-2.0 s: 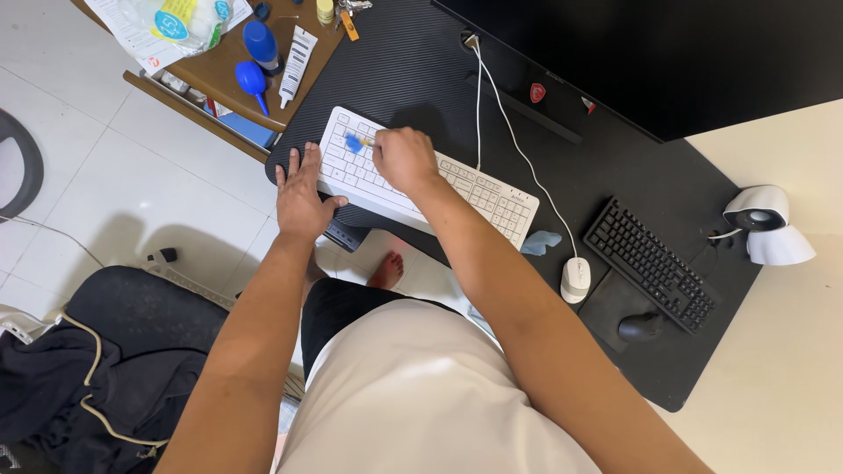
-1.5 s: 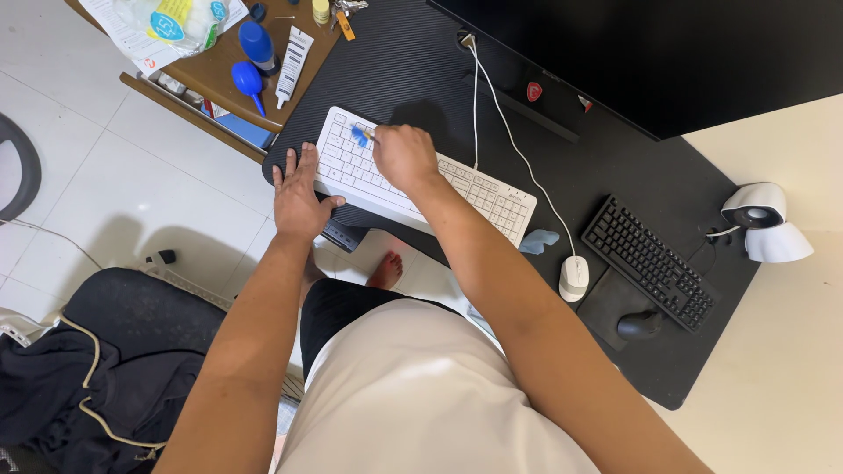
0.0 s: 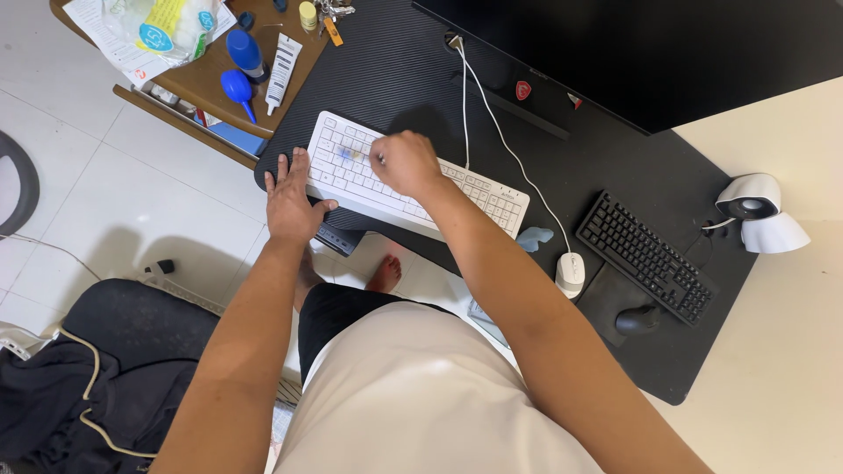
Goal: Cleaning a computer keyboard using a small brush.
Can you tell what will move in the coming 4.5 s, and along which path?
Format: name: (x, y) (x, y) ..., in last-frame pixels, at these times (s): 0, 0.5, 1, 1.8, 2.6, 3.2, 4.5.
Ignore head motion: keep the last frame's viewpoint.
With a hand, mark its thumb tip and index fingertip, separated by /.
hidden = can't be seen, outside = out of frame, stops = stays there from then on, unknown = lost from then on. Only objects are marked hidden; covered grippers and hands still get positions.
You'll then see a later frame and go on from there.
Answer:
small brush with blue bristles: (361, 155) (370, 151) (368, 152) (389, 149) (387, 174) (394, 156) (407, 178)
right hand: (375, 156)/(377, 159) (380, 156)/(382, 158) (380, 159)/(382, 162) (397, 160)/(399, 165) (400, 177)/(400, 179) (403, 168)/(406, 173) (419, 182)/(419, 185)

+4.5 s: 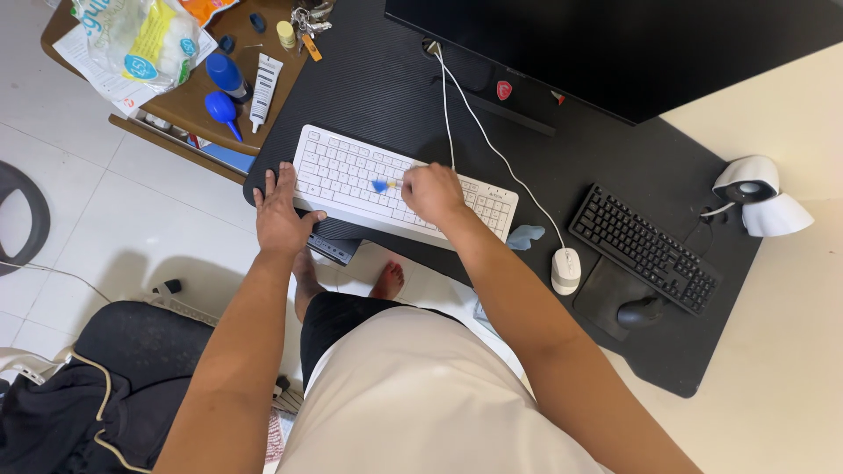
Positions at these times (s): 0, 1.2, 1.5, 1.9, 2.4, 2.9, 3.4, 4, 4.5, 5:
small brush with blue bristles: (394, 184) (411, 171) (407, 195) (410, 201) (413, 200) (417, 202) (409, 199) (423, 176) stops
right hand: (406, 187)/(407, 190) (418, 184)/(418, 187) (420, 196)/(420, 196) (425, 205)/(424, 205) (425, 205)/(426, 207) (433, 206)/(433, 207) (422, 202)/(424, 204) (430, 187)/(431, 192) stops

